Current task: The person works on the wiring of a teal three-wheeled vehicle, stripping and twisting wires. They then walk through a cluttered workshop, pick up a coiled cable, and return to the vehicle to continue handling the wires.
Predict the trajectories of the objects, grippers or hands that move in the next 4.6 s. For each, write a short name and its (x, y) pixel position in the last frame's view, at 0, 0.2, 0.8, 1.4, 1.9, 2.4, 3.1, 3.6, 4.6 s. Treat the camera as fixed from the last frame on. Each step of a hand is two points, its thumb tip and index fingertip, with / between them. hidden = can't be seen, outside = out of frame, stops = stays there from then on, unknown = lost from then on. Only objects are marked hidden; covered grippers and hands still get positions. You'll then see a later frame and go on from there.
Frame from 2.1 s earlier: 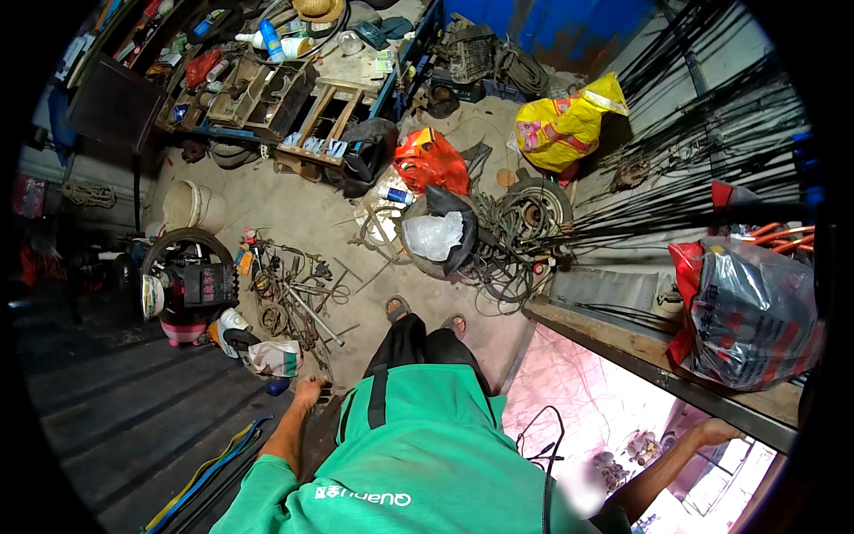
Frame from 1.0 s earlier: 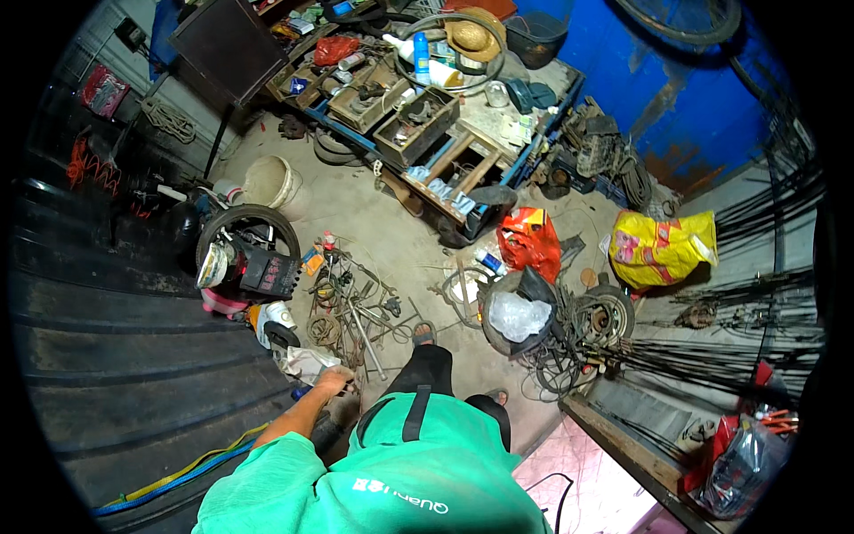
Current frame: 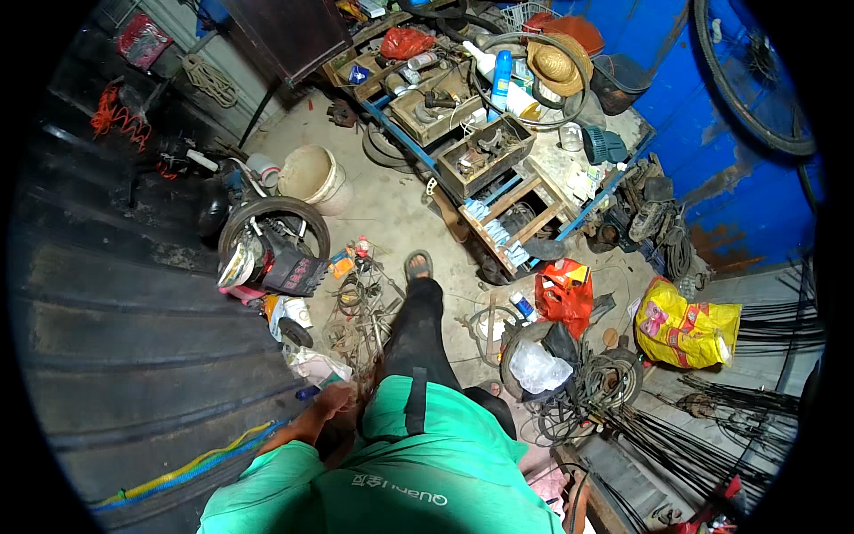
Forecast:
left hand: (352, 390)/(354, 394) (352, 343)/(349, 348) (325, 227)/(329, 233) (318, 240)/(323, 246) (327, 173)/(326, 181) (327, 147)/(331, 146) (424, 87)/(424, 92) (445, 96)/(451, 95) (407, 74)/(403, 67)
right hand: (578, 474)/(571, 475) (563, 454)/(556, 455) (514, 404)/(511, 405) (519, 411)/(515, 410) (485, 360)/(470, 357) (445, 311)/(442, 318) (353, 296)/(348, 298) (355, 288)/(350, 290) (366, 281)/(361, 283)

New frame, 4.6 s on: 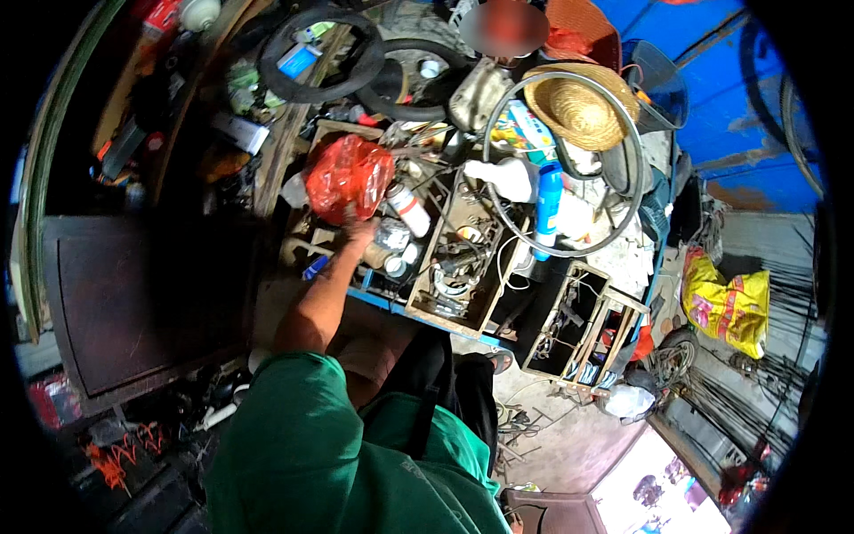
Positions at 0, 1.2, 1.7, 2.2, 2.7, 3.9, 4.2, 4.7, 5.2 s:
left hand: (377, 222)/(359, 205) (310, 232)/(315, 233) (404, 352)/(413, 342) (545, 419)/(544, 416) (582, 399)/(579, 395) (601, 456)/(597, 447) (615, 456)/(614, 450) (672, 464)/(670, 459) (668, 483)/(667, 478)
right hand: (520, 494)/(512, 491) (479, 493)/(476, 490) (481, 507)/(477, 505) (473, 516)/(468, 511) (480, 518)/(480, 513) outside outside outside outside

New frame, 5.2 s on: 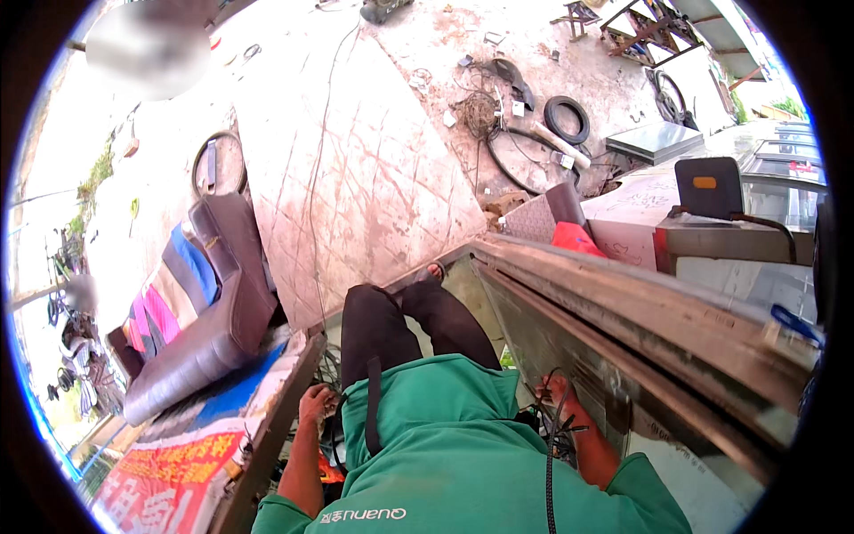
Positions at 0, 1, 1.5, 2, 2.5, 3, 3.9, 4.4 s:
coiled black cable bundle with white tie: (478, 112) (478, 112) (478, 112) (478, 112) (478, 112) (478, 112) (527, 51) outside
left hand: (327, 389)/(327, 385) (280, 107)/(281, 112) (306, 83)/(306, 91) (341, 1)/(338, 6) (376, 4)/(370, 9) outside outside outside
right hand: (544, 378)/(541, 381) (469, 269)/(465, 275) (515, 155)/(511, 161) (497, 99)/(492, 106) (493, 95)/(484, 100) (500, 113)/(485, 119) (540, 49)/(536, 52) outside

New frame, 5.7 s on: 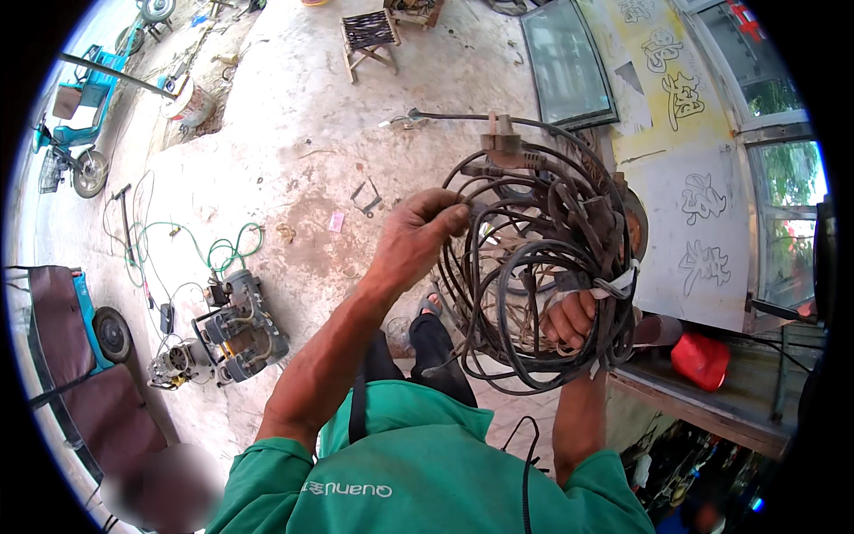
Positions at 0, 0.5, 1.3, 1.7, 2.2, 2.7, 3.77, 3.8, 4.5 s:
coiled black cable bundle with white tie: (540, 254) (527, 279) (519, 271) (512, 257) (494, 243) (490, 224) (468, 250) (462, 254) (435, 296)
left hand: (461, 207)/(468, 205) (372, 195)/(365, 199) (406, 260)/(412, 246) (457, 260)/(462, 250) (413, 201)/(419, 196) (390, 177)/(397, 176) (389, 207)/(401, 209) (387, 199)/(401, 206) (361, 201)/(391, 217)
right hand: (624, 309)/(595, 316) (629, 312)/(576, 314) (589, 252)/(554, 235) (574, 231)/(542, 219) (555, 227)/(523, 219) (573, 215)/(535, 210) (507, 314)/(484, 278) (503, 321)/(483, 286) (474, 343)/(476, 320)

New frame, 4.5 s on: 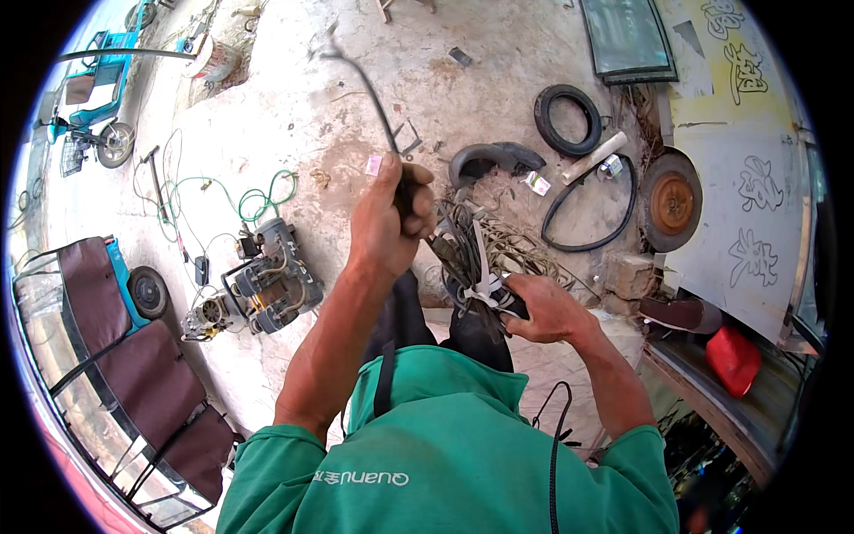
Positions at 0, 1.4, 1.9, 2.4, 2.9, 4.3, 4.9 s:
coiled black cable bundle with white tie: (470, 264) (461, 266) (490, 302) (488, 304) (482, 313) (408, 172) (405, 204)
left hand: (382, 157)/(418, 175) (379, 215)/(425, 235) (313, 133)/(362, 112) (356, 127)/(373, 109) (369, 144)/(372, 117) (462, 205)/(482, 219) (368, 152)/(405, 164)
right hand: (509, 320)/(514, 292) (503, 314)/(497, 287) (533, 333)/(532, 311) (533, 338)/(530, 316) (532, 344)/(529, 323) (509, 217)/(498, 208) (477, 161)/(447, 170)

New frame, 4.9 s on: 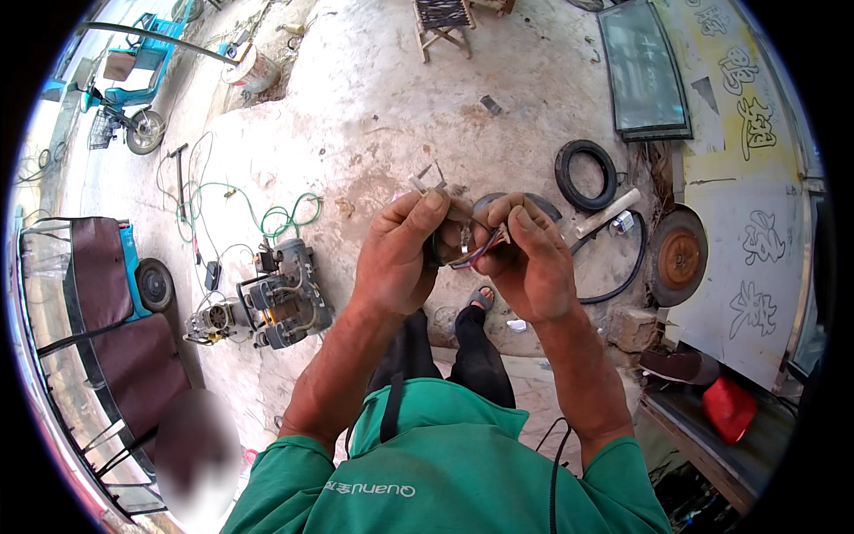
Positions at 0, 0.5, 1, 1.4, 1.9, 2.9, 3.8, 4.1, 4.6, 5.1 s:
coiled black cable bundle with white tie: (456, 243) (469, 278) (486, 248) (485, 268) (487, 235) (447, 196) (466, 244) (475, 258) (494, 262) (489, 278)
left hand: (430, 193)/(459, 208) (433, 141)/(467, 163) (442, 184)/(462, 161) (482, 292)/(485, 251) (467, 268)/(457, 244) (468, 242)/(479, 234) (470, 298)/(476, 284) (456, 294)/(467, 284) (441, 289)/(441, 280) (464, 282)/(458, 272)
right hand: (521, 214)/(495, 219) (470, 283)/(457, 283) (478, 268)/(468, 274) (570, 213)/(543, 226) (714, 214)/(688, 244) (589, 339)/(561, 311) (503, 259)/(499, 236) (507, 244)/(507, 234) (518, 258)/(520, 248) (512, 274)/(500, 267)

